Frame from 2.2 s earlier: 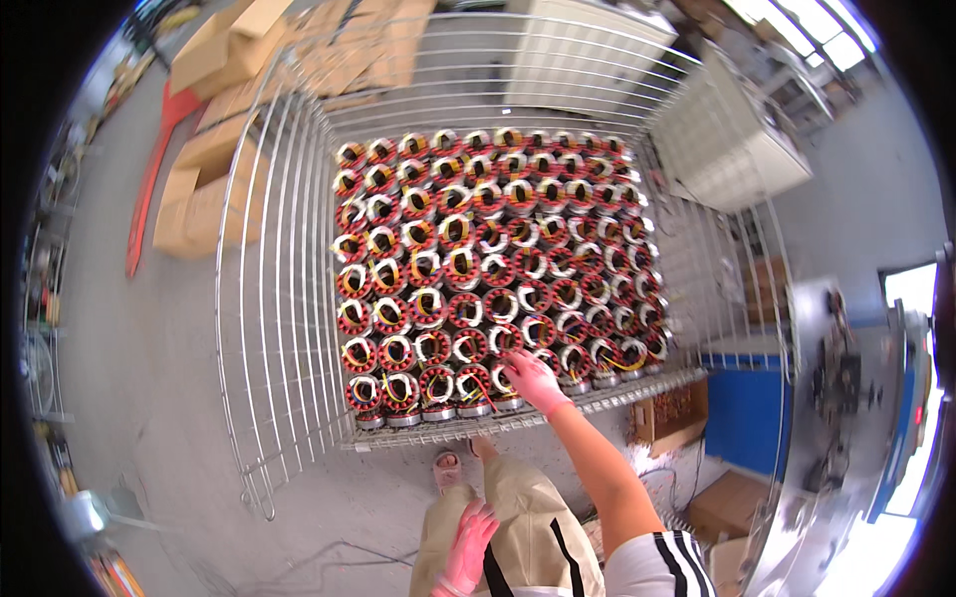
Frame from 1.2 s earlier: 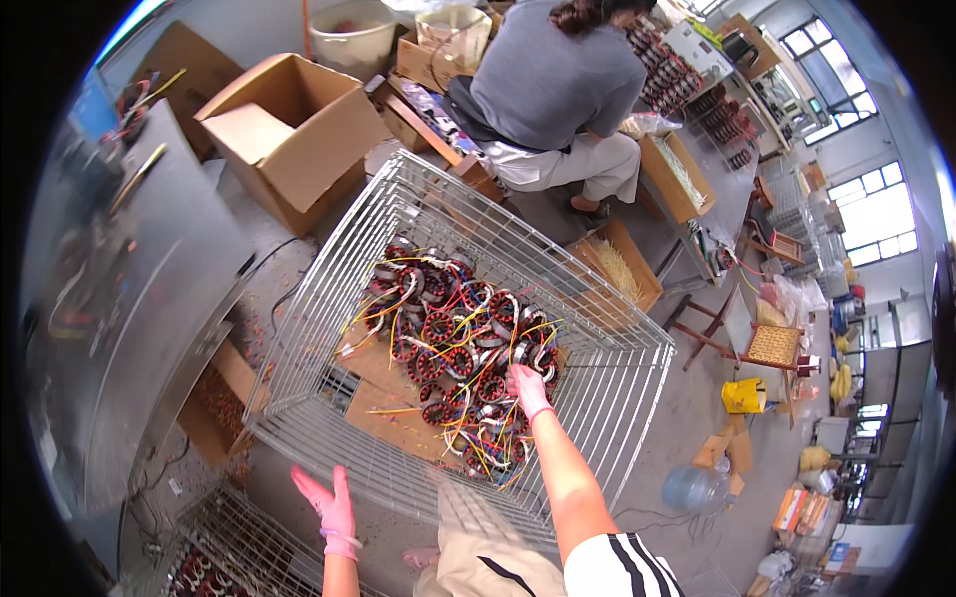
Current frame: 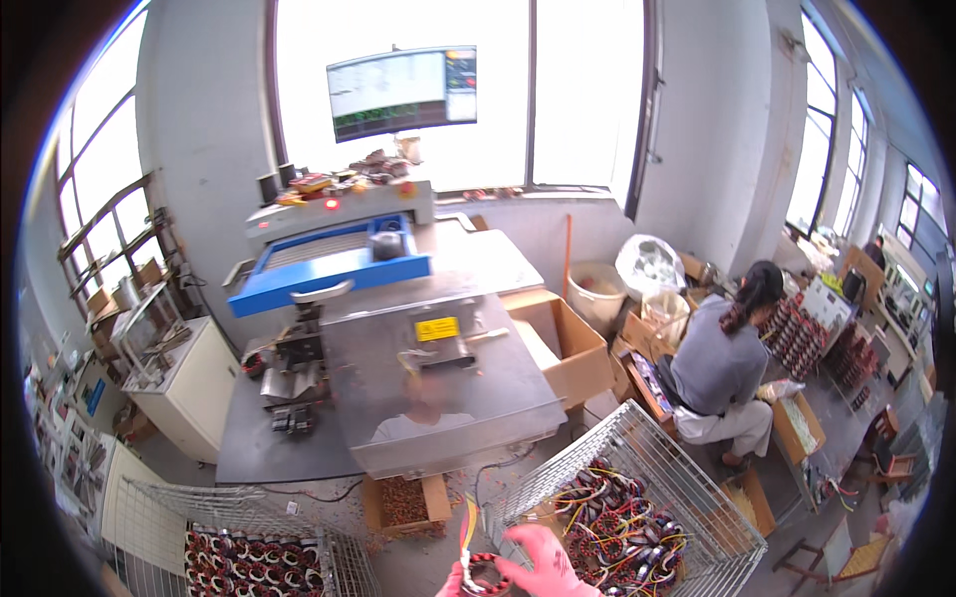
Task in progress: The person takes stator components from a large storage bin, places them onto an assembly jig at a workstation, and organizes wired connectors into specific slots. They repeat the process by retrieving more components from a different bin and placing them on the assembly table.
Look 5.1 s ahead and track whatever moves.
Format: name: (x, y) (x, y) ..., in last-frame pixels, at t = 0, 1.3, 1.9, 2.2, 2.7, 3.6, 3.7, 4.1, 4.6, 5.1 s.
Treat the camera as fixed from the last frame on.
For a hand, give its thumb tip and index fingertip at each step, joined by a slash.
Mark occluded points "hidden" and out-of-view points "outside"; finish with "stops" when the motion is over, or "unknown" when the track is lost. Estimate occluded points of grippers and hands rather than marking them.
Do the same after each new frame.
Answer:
red-wound motor stator with wires: (485, 575) (350, 489) (273, 436) (274, 392) (281, 368) stops
left hand: (460, 567)/(492, 560) (259, 527)/(278, 537) (225, 422)/(234, 432) (245, 428)/(244, 427) (269, 420)/(268, 415) (300, 465)/(298, 443) (300, 466)/(298, 444) (229, 371)/(232, 373) (286, 449)/(278, 430) (296, 467)/(290, 446)
right hand: (497, 564)/(507, 532) (350, 471)/(353, 466) (288, 438)/(294, 427) (282, 397)/(289, 384) (288, 375)/(290, 360) (286, 406)/(291, 408) (287, 408)/(292, 409) (280, 394)/(287, 402) (275, 403)/(280, 406) (279, 405)/(285, 403)

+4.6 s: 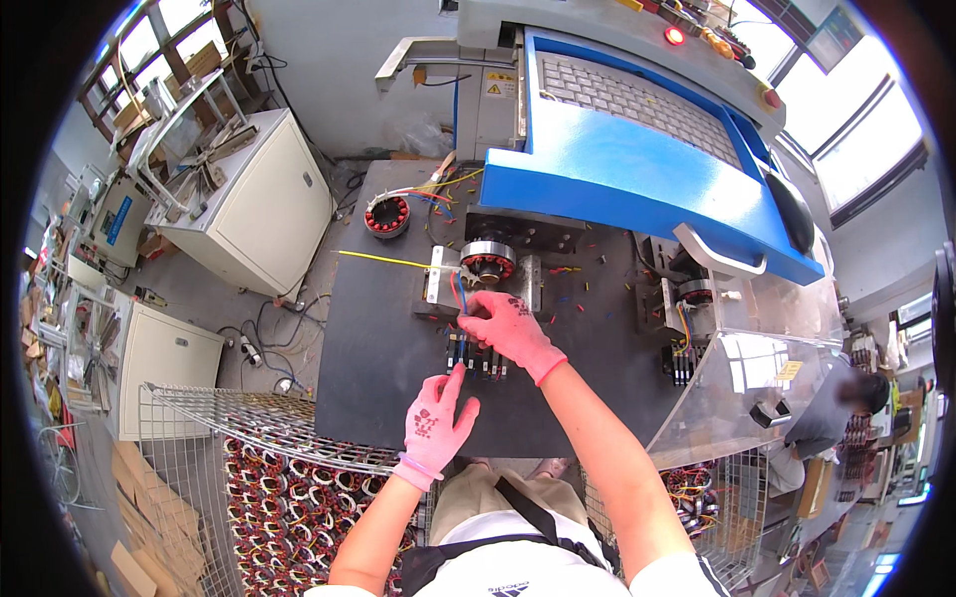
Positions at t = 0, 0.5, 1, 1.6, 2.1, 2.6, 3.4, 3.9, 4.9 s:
red-wound motor stator with wires: (696, 291) (696, 291) (696, 291) (696, 291) (696, 291) (696, 291) (696, 291) (696, 291) (684, 501)
clear sliding safety cover: (751, 381) (751, 381) (751, 381) (751, 381) (751, 381) (708, 344) (489, 339) (476, 381) (476, 381)
left hand: (473, 403)/(460, 369) (465, 410)/(458, 376) (362, 283)/(421, 271) (461, 405)/(453, 369) (445, 391)/(429, 360) (437, 434)/(419, 422) (599, 490)/(588, 479) (675, 406)/(667, 373) (648, 490)/(668, 466)
right hand: (462, 320)/(468, 323) (464, 319)/(471, 313) (455, 312)/(446, 329) (463, 326)/(470, 322) (476, 339)/(480, 326) (796, 411)/(781, 403) (600, 472)/(593, 461) (672, 375)/(679, 341) (676, 448)/(653, 442)

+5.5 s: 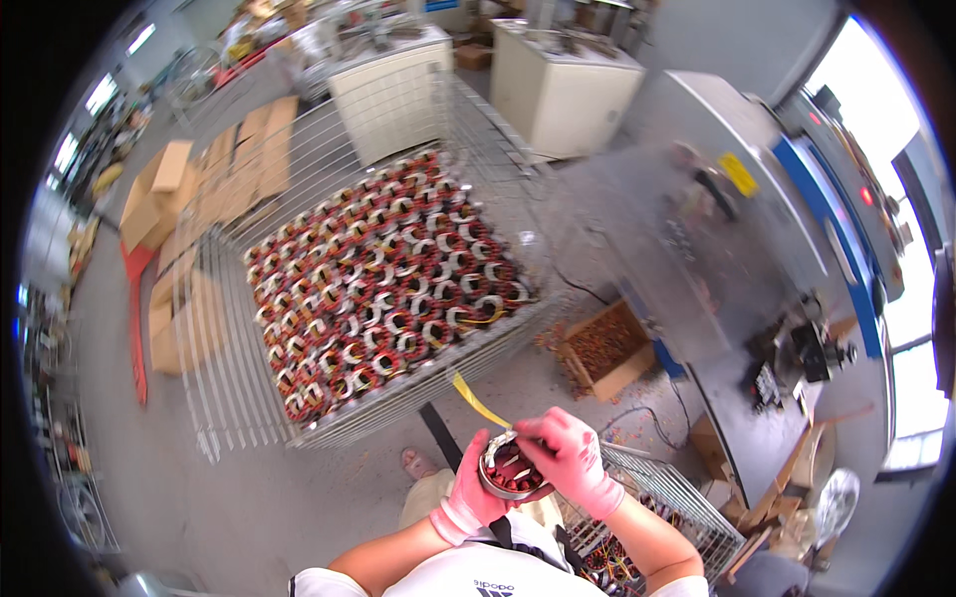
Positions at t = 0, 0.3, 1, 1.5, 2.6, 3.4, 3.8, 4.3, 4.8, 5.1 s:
red-wound motor stator with wires: (514, 466) (335, 466) (348, 326) (351, 324) (348, 321) hidden hidden hidden hidden hidden
red-wound motor stator with wires: hidden hidden hidden hidden hidden hidden hidden hidden (583, 568) (601, 582)
left hand: (479, 433)/(528, 435) (333, 444)/(364, 441) (337, 497)/(346, 487) (356, 490)/(362, 483) (356, 485)/(363, 477) (350, 456)/(365, 446) (458, 466)/(465, 450) (601, 495)/(606, 458) (599, 492)/(617, 462) (611, 528)/(615, 504)
right hand: (525, 443)/(521, 427) (359, 487)/(370, 477) (363, 347)/(361, 339) (359, 344)/(364, 337) (354, 342)/(357, 333) (467, 401)/(473, 393) (580, 566)/(578, 563) (571, 564)/(563, 566) (584, 562)/(587, 570) (598, 585)/(606, 585)

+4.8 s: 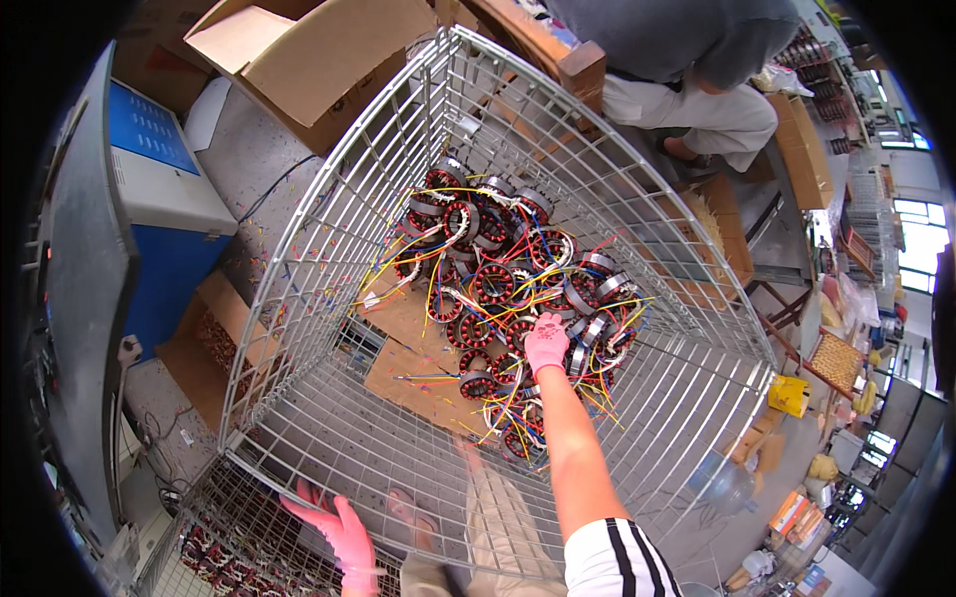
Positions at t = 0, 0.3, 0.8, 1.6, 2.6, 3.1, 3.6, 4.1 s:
red-wound motor stator with wires: (541, 331) (543, 403) outside hidden hidden hidden hidden hidden
left hand: (335, 500)/(280, 492) (374, 522)/(338, 499) outside outside unknown
right hand: (530, 332)/(546, 322) (547, 408)/(554, 378) outside unknown

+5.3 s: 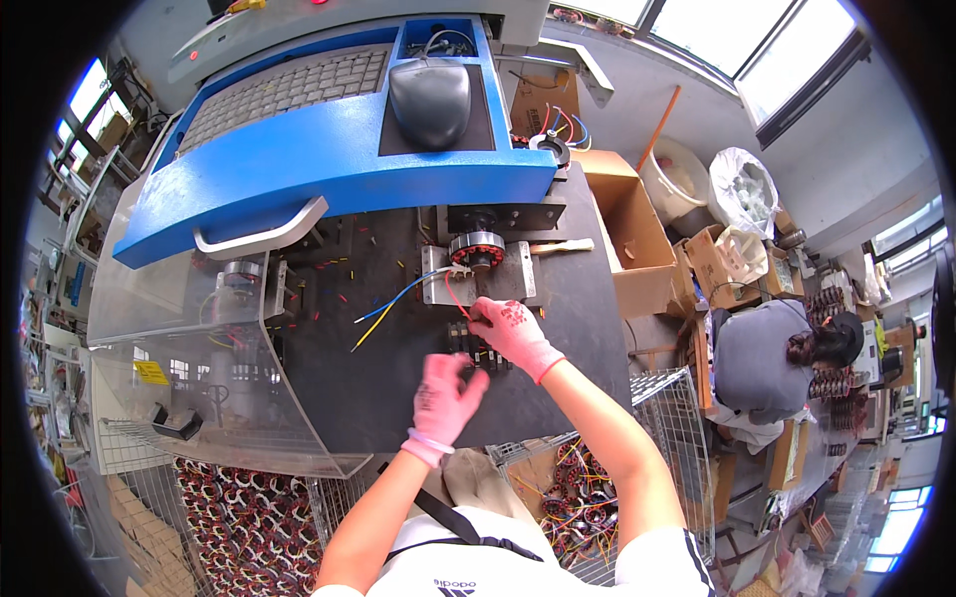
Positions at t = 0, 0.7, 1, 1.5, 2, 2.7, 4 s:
left hand: (467, 377)/(456, 355) (431, 360)/(410, 347) (384, 348)/(379, 341) (470, 401)/(468, 365) (447, 381)/(432, 356) (472, 398)/(457, 363) (458, 486)/(460, 458)
right hand: (470, 323)/(477, 315) (448, 305)/(445, 328) (395, 304)/(400, 318) (472, 324)/(478, 321) (464, 326)/(472, 318) (459, 329)/(465, 325) (337, 473)/(332, 457)

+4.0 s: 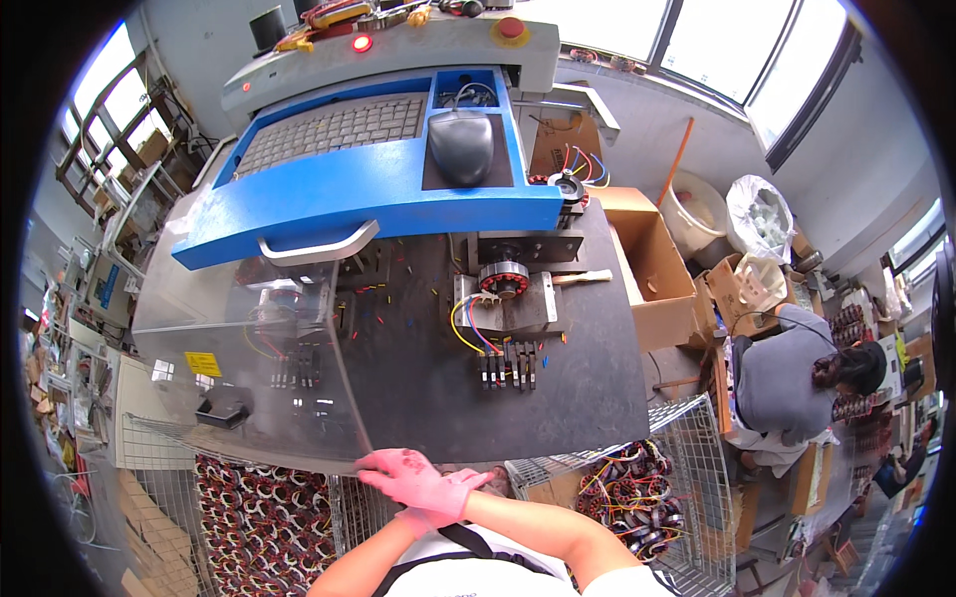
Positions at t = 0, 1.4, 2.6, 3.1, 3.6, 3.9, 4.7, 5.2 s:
red-wound motor stator with wires: (281, 298) (281, 298) (324, 565) outside outside outside outside outside
clear sliding safety cover: (243, 361) (505, 386) (505, 386) (505, 386) (505, 386) hidden hidden hidden
left hand: (482, 500)/(486, 474) (316, 410)/(305, 387) (311, 554)/(339, 531) outside outside outside outside outside
right hand: (367, 475)/(363, 461) (273, 368)/(283, 331) (317, 490)/(318, 480) outside outside outside outside outside

